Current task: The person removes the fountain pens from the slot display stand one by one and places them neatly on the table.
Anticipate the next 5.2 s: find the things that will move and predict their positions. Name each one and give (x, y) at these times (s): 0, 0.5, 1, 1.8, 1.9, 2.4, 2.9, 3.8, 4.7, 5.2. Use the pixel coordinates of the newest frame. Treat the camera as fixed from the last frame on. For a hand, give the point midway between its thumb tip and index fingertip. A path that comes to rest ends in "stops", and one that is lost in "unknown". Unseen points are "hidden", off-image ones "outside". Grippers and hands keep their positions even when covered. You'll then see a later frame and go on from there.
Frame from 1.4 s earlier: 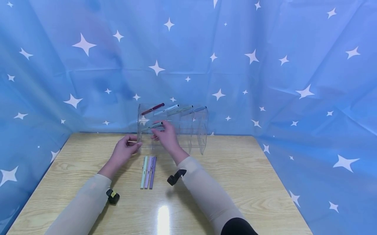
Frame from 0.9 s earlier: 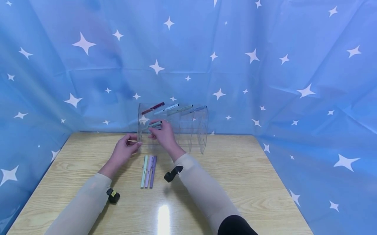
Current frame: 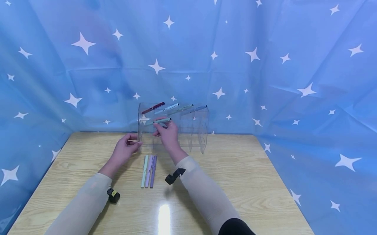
gray-green fountain pen: (158, 122) (164, 124) (167, 132) (171, 143) (171, 144) (170, 147) (171, 150) (166, 161) (159, 171) (158, 171)
right hand: (158, 121) (164, 124) (168, 132) (172, 140) (172, 141) (173, 140) (178, 139) (170, 151) (162, 161) (161, 162)

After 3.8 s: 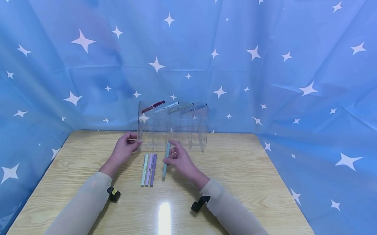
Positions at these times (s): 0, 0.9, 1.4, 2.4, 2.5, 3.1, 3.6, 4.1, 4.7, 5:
gray-green fountain pen: (166, 160) (159, 170) stops
right hand: (170, 149) (162, 160) (161, 161) (162, 160) (162, 159) (171, 150) (185, 138) (207, 116) (206, 105) (201, 107)

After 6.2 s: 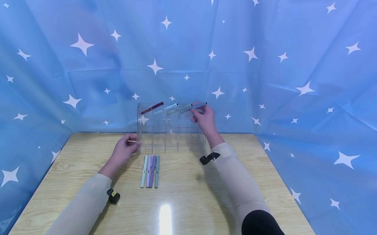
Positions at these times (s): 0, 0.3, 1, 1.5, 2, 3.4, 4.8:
blue fountain pen: (195, 108) (200, 107) (209, 113) (205, 118) (201, 123) (175, 160) (162, 171)
right hand: (196, 107) (202, 106) (211, 111) (207, 116) (205, 118) (180, 151) (165, 162)

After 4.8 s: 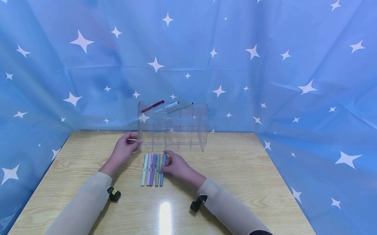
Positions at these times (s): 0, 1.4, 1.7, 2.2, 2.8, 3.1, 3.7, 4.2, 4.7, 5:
right hand: (166, 161) (167, 159) (172, 152) (186, 130) (197, 111) (193, 107) (184, 107) (182, 107) (181, 106) (184, 104)

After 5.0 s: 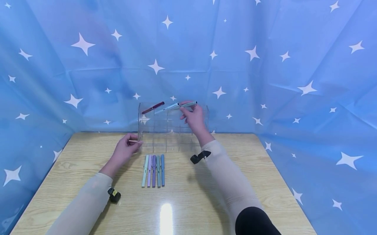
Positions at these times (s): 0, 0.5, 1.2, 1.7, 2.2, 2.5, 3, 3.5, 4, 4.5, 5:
light teal fountain pen: (184, 106) (191, 106) (198, 113) (197, 121) (195, 133) (193, 137) (191, 141) (190, 144) (183, 153) (174, 165) (170, 168)
right hand: (185, 105) (191, 106) (199, 112) (198, 121) (196, 132) (195, 136) (193, 138) (194, 136) (188, 143) (178, 155) (172, 160)

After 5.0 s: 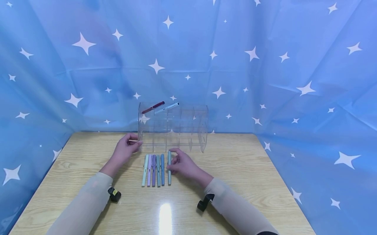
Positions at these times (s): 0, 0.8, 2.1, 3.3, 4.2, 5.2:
pale sky-blue fountain pen: (167, 108) (167, 108) (167, 108) (167, 108) (166, 108) (174, 105)
right hand: (172, 159) (171, 160) (175, 152) (181, 107) (170, 107) (176, 103)

